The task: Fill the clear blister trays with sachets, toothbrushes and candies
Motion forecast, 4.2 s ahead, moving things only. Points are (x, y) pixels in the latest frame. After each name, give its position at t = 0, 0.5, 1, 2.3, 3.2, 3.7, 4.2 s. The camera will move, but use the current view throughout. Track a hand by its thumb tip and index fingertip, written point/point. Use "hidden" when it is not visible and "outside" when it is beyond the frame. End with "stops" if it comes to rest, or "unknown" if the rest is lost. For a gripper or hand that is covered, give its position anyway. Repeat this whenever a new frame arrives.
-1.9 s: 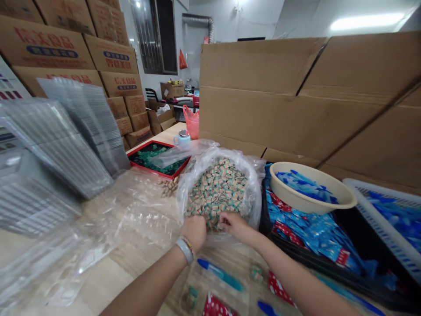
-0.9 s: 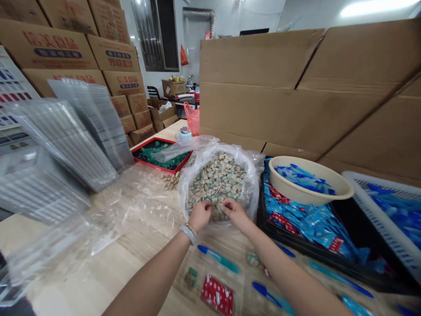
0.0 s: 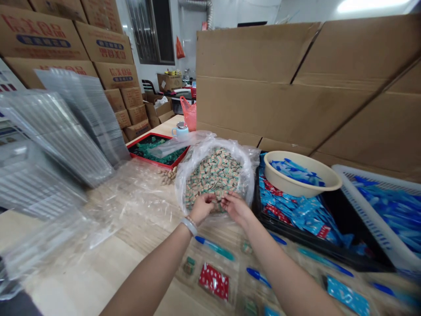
left hand: (214, 205)/(217, 196) (216, 198)/(217, 194) (205, 194)/(205, 191) (212, 194)/(213, 191) (210, 204)/(214, 195) (211, 207)/(217, 193) (211, 204)/(215, 197)
right hand: (223, 195)/(226, 194) (220, 197)/(222, 195) (216, 194)/(222, 192) (216, 194)/(219, 194) (220, 205)/(212, 201) (220, 207)/(215, 206) (219, 208)/(214, 204)

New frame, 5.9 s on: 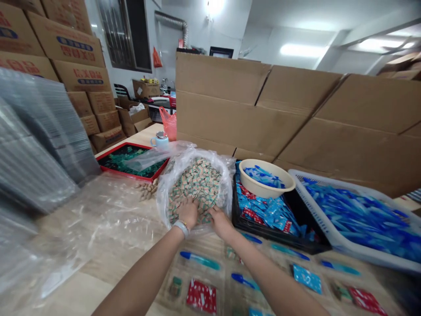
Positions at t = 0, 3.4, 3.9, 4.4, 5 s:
left hand: (198, 211)/(198, 206) (196, 192)/(200, 197) (190, 195)/(196, 196) (186, 204)/(191, 206) (188, 217)/(193, 218)
right hand: (213, 219)/(205, 214) (198, 195)/(201, 194) (199, 201)/(201, 197) (207, 212)/(202, 209) (205, 223)/(199, 220)

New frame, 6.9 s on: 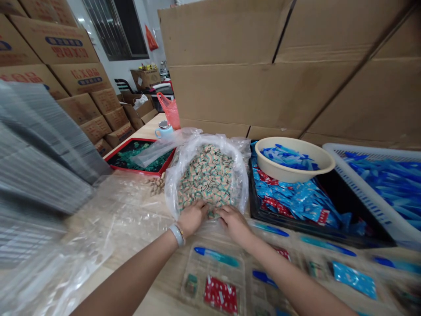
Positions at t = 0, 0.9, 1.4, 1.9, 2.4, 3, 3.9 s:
small green and tan wrapped candy: hidden hidden (298, 166) (225, 196) (219, 196) (209, 207) hidden
left hand: (208, 212)/(211, 211) (205, 218)/(211, 204) (209, 206)/(213, 203) (203, 199)/(207, 198) (206, 190)/(204, 189) (205, 202)/(207, 199) (200, 207)/(203, 201)
right hand: (221, 219)/(212, 214) (223, 217)/(216, 214) (297, 171)/(300, 165) (224, 198)/(220, 196) (217, 198)/(218, 197) (213, 212)/(207, 206) (219, 213)/(214, 210)

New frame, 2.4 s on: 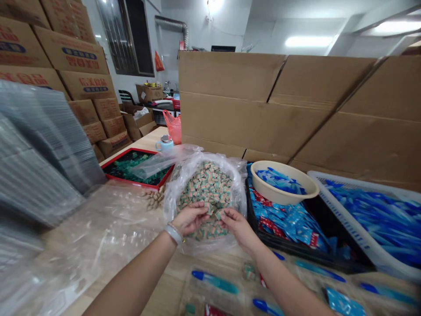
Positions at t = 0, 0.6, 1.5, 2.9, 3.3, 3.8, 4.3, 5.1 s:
small green and tan wrapped candy: (222, 213) (214, 224) hidden hidden hidden hidden hidden hidden
left hand: (209, 207)/(206, 205) (210, 219)/(211, 216) (201, 225)/(204, 218) unknown
right hand: (220, 215)/(220, 215) (217, 230)/(212, 223) (221, 231)/(216, 228) unknown

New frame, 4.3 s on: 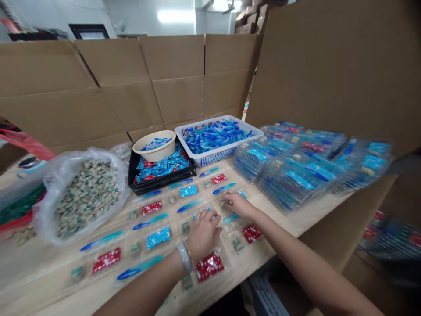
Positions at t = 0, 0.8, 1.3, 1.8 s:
left hand: (221, 230)/(224, 221) (226, 224)/(226, 204) (101, 194)/(108, 203) outside/(21, 196)
right hand: (226, 204)/(220, 203) (226, 204)/(220, 204) (113, 187)/(122, 192) unknown

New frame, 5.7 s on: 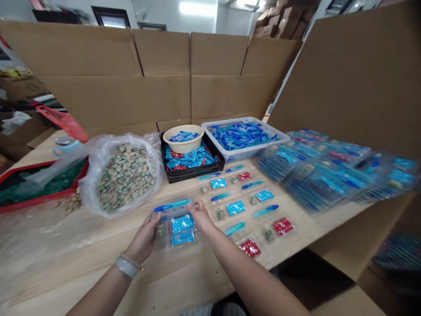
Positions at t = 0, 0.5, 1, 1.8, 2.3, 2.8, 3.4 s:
clear blister tray with blue sachet: (176, 220) (174, 225) (248, 254) (198, 279) (187, 251) (171, 225) (171, 225)
left hand: (164, 213)/(165, 210) (164, 217)/(166, 216) (234, 245)/(243, 244) (186, 259)/(185, 249) unknown
right hand: (188, 203)/(190, 204) (185, 209)/(186, 201) (254, 227)/(250, 218) (219, 257)/(214, 246) (201, 240)/(204, 226) (202, 213)/(207, 202) (241, 200)/(242, 196)

